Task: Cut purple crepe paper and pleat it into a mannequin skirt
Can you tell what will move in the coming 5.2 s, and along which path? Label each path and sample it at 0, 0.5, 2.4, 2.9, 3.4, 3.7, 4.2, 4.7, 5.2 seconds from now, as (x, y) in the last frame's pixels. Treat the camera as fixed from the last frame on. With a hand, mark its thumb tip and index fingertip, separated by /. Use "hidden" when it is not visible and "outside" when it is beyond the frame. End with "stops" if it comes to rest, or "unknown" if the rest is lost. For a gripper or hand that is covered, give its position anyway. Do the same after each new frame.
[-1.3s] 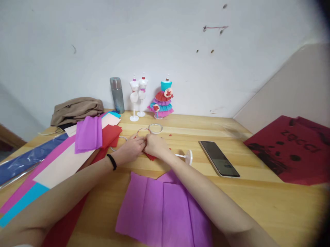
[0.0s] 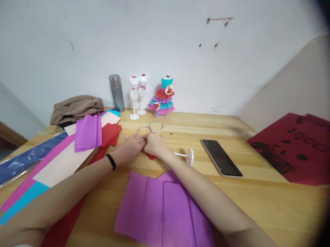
right hand: (148, 145)/(146, 142) (144, 145)/(146, 142) (145, 146)/(145, 144) (146, 145)/(145, 143) (145, 146)/(145, 144) (144, 146)/(146, 145) (156, 138)/(157, 143) (191, 192)/(183, 189) (177, 196)/(173, 196)

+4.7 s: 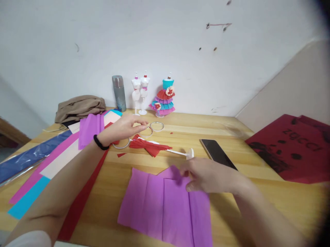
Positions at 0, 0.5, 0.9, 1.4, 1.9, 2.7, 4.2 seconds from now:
purple crepe paper sheet: (165, 205) (165, 209) (166, 204) (169, 148) (172, 150) (174, 151) (166, 147)
left hand: (148, 127)/(146, 130) (162, 123)/(162, 131) (156, 122)/(159, 129) (134, 91)/(158, 103) (171, 132)/(174, 122) (164, 137)/(166, 104) (162, 119)/(164, 117)
right hand: (191, 187)/(183, 184) (177, 191)/(174, 191) (180, 178)/(182, 183) (189, 115)/(195, 117) (211, 139)/(222, 141) (193, 134)/(193, 134) (192, 115)/(193, 117)

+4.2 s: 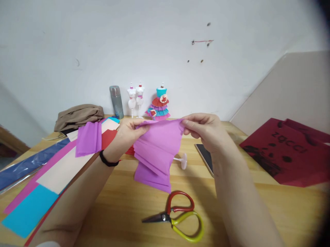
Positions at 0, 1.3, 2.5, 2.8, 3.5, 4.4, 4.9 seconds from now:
purple crepe paper sheet: (157, 152) (164, 151) (164, 151) (163, 152) (160, 152) (158, 153) (156, 153)
left hand: (152, 126)/(155, 124) (161, 134)/(158, 136) (160, 140)/(163, 137) (159, 138)/(160, 138) (156, 132)/(157, 128) (152, 130)/(153, 127) (151, 128)/(153, 120)
right hand: (179, 122)/(180, 124) (187, 122)/(191, 126) (187, 120)/(192, 126) (186, 121)/(191, 125) (181, 123)/(184, 126) (176, 120)/(177, 116) (174, 124)/(174, 123)

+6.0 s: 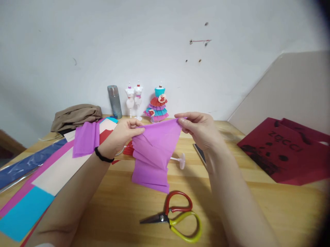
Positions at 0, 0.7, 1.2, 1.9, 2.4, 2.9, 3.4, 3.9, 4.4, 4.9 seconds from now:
left hand: (147, 130)/(144, 129) (146, 131)/(144, 132) (144, 132)/(145, 133) (148, 130)/(144, 132) (146, 131)/(142, 132) (146, 130)/(143, 127) (148, 129)/(148, 127) (148, 129)/(149, 124) (146, 127)/(148, 120) (142, 128)/(146, 127)
right hand: (175, 121)/(176, 117) (175, 120)/(180, 124) (178, 119)/(180, 122) (182, 117)/(185, 118) (176, 122)/(173, 117) (174, 124)/(176, 117) (175, 122)/(177, 121) (178, 122)/(179, 121) (179, 120)/(179, 118) (178, 120)/(178, 121)

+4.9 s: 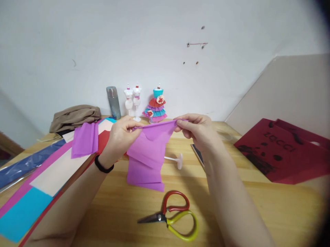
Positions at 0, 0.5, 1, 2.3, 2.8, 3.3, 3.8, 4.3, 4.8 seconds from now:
purple crepe paper sheet: (148, 152) (149, 151) (149, 148) (150, 146) (147, 146) (147, 145) (143, 141) (142, 139) (142, 146)
left hand: (140, 128)/(144, 127) (146, 130)/(149, 125) (148, 128)/(150, 127) (148, 128)/(143, 131) (145, 126)/(140, 129) (145, 125)/(139, 124) (141, 123)/(142, 118) (141, 123)/(143, 123) (145, 126)/(140, 127)
right hand: (175, 121)/(175, 122) (178, 121)/(179, 122) (186, 120)/(187, 120) (185, 123)/(195, 126) (181, 123)/(192, 127) (181, 122)/(187, 120) (179, 119)/(176, 116) (182, 119)/(179, 121) (178, 121)/(184, 124)

